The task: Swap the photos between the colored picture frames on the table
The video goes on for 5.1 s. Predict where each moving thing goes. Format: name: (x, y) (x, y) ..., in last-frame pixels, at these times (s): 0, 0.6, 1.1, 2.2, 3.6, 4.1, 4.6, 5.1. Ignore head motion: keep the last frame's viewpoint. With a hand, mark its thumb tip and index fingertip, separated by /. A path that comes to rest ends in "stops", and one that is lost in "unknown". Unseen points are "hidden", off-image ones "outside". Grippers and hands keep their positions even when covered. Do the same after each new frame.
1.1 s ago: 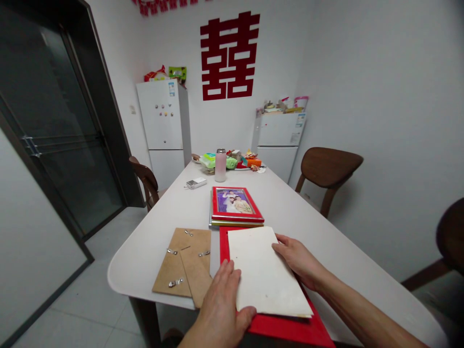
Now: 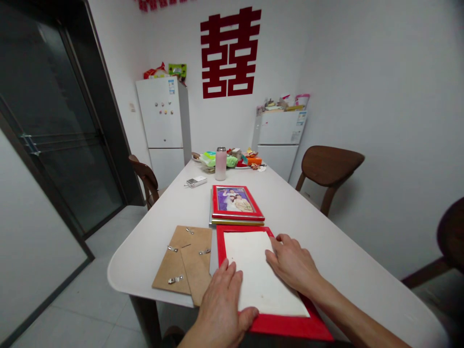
red picture frame: (260, 274) (260, 274) (260, 274) (260, 274) (260, 274) (260, 274) (260, 274) (259, 262)
photo of couple in dark suit and red dress: (259, 270) (260, 266) (255, 266) (255, 268) (256, 248) hidden hidden hidden
brown backing board: (186, 259) (186, 259) (186, 259) (186, 259) (222, 262) (252, 267) stops
left hand: (256, 313)/(242, 272) (253, 312)/(242, 267) (249, 314)/(235, 264) (252, 313)/(237, 270) (216, 306)/(210, 265) (251, 313)/(243, 275) (254, 312)/(245, 273) (260, 336)/(244, 276)
right hand: (269, 249)/(269, 243) (272, 243)/(267, 236) (272, 247)/(264, 236) (272, 254)/(263, 242) (248, 292)/(232, 260) (281, 302)/(266, 276) (281, 289)/(267, 270) (277, 265)/(269, 258)

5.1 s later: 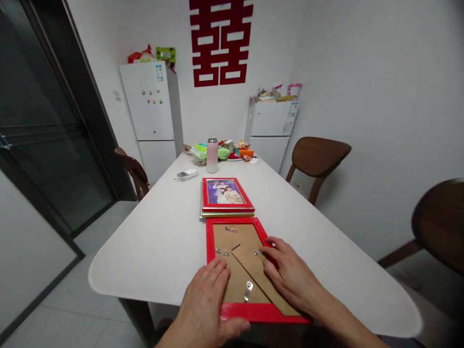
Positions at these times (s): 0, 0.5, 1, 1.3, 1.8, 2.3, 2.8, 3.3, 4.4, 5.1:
red picture frame: (243, 261) (242, 261) (242, 261) (240, 264) (240, 263) (236, 262) (238, 262) (249, 258) (304, 222) (299, 226)
left hand: (247, 330)/(232, 270) (247, 328)/(234, 276) (247, 330)/(235, 278) (250, 333)/(235, 282) (250, 335)/(235, 283) (248, 336)/(235, 283) (250, 335)/(235, 296) (254, 323)/(256, 281) (291, 249)/(288, 231) (223, 220)/(219, 217)
right hand: (265, 257)/(258, 250) (262, 301)/(243, 287) (256, 296)/(239, 279) (225, 252)/(219, 251) (219, 250)/(221, 257) (223, 239)/(223, 244) (231, 221)/(232, 225) (288, 235)/(279, 231) (320, 219)/(317, 214) (229, 213)/(226, 201)

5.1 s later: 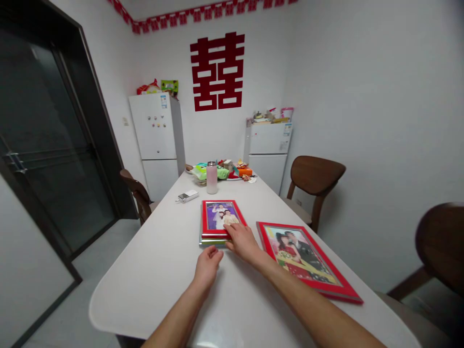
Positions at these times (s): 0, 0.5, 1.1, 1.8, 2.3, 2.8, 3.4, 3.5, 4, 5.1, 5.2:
red picture frame: (223, 217) (227, 249) (237, 299) (230, 288) (232, 290) (230, 289) (231, 290) (230, 289) (230, 290) (231, 295) (231, 295)
purple wedding photo: (223, 217) (229, 246) hidden hidden hidden hidden hidden hidden hidden hidden hidden
brown backing board: hidden hidden (237, 296) (230, 287) (230, 287) (230, 287) (230, 287) (230, 287) (230, 287) (218, 278) (209, 275)
left hand: (222, 249)/(219, 245) (224, 268)/(222, 254) outside/(272, 340) outside/(269, 333) (208, 303)/(203, 270) (207, 303)/(203, 272) (207, 302)/(203, 272) (207, 302)/(204, 272) (206, 302)/(202, 272) (203, 278)/(203, 271) (192, 270)/(195, 272)
right hand: (229, 241)/(225, 229) (231, 263)/(229, 242) (261, 285)/(260, 259) (255, 283)/(248, 271) (248, 273)/(243, 273) (233, 275)/(226, 270) (225, 273)/(218, 272) (211, 276)/(208, 279) (223, 255)/(222, 256) (228, 288)/(223, 268) (223, 286)/(218, 266)

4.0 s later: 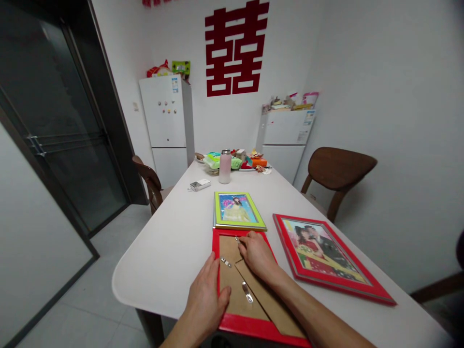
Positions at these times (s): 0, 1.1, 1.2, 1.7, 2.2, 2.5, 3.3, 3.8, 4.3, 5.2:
purple wedding photo: hidden hidden hidden (250, 275) (255, 275) (256, 269) (211, 271) (214, 272) (213, 272) (263, 277)
brown backing board: (249, 276) (242, 267) (234, 264) (186, 267) (190, 270) (179, 273) stops
left hand: (225, 288)/(219, 259) (223, 265)/(222, 258) (212, 256)/(214, 258) (175, 256)/(173, 262) (186, 260)/(184, 246) (285, 329)/(268, 270) (189, 283)/(189, 259) (187, 285)/(187, 264) (209, 311)/(214, 275) (231, 294)/(224, 263)
right hand: (240, 244)/(239, 245) (251, 277)/(243, 256) (246, 274)/(239, 254) (275, 274)/(271, 256) (282, 269)/(277, 244) (280, 261)/(282, 239) (279, 271)/(275, 260) (270, 271)/(267, 260) (229, 267)/(223, 261) (276, 260)/(265, 243)

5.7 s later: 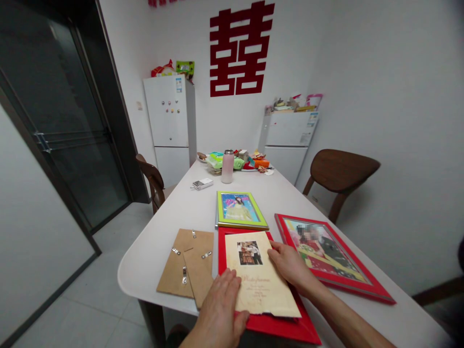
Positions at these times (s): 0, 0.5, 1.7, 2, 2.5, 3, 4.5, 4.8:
purple wedding photo: (257, 271) (254, 273) (260, 255) hidden hidden hidden hidden hidden
brown backing board: (188, 262) (188, 262) (232, 273) (254, 273) stops
left hand: (240, 315)/(240, 279) (249, 312)/(246, 284) (224, 318)/(220, 274) (249, 322)/(243, 280) (260, 337)/(244, 284) (260, 337)/(243, 284) (259, 340)/(245, 284) (258, 340)/(246, 283)
right hand: (268, 250)/(257, 245) (263, 253)/(267, 245) (256, 302)/(244, 274) (282, 308)/(270, 282) (274, 281)/(266, 266) (272, 269)/(268, 266) (231, 256)/(230, 260) (229, 259)/(229, 267)

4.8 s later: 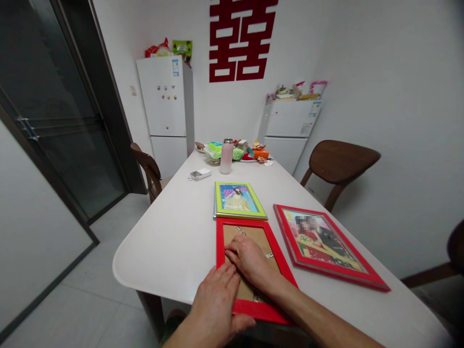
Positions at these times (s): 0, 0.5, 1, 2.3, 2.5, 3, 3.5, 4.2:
red picture frame: (251, 265) (254, 266) (255, 266) (325, 232) (321, 231) (325, 235) stops
lime green picture frame: (239, 198) (239, 198) (239, 198) (239, 198) (239, 198) (237, 202) (248, 235) (249, 264)
left hand: (256, 329)/(244, 273) (253, 331)/(242, 281) (258, 327)/(256, 296) (313, 255)/(304, 231) (287, 247)/(274, 227) (232, 225)/(232, 225) (248, 258)/(246, 239) (271, 338)/(272, 294)
right hand: (227, 250)/(227, 257) (241, 226)/(242, 229) (280, 230)/(273, 229) (349, 231)/(345, 224) (327, 222)/(322, 212) (237, 222)/(233, 217) (266, 222)/(260, 207) (279, 266)/(271, 244)

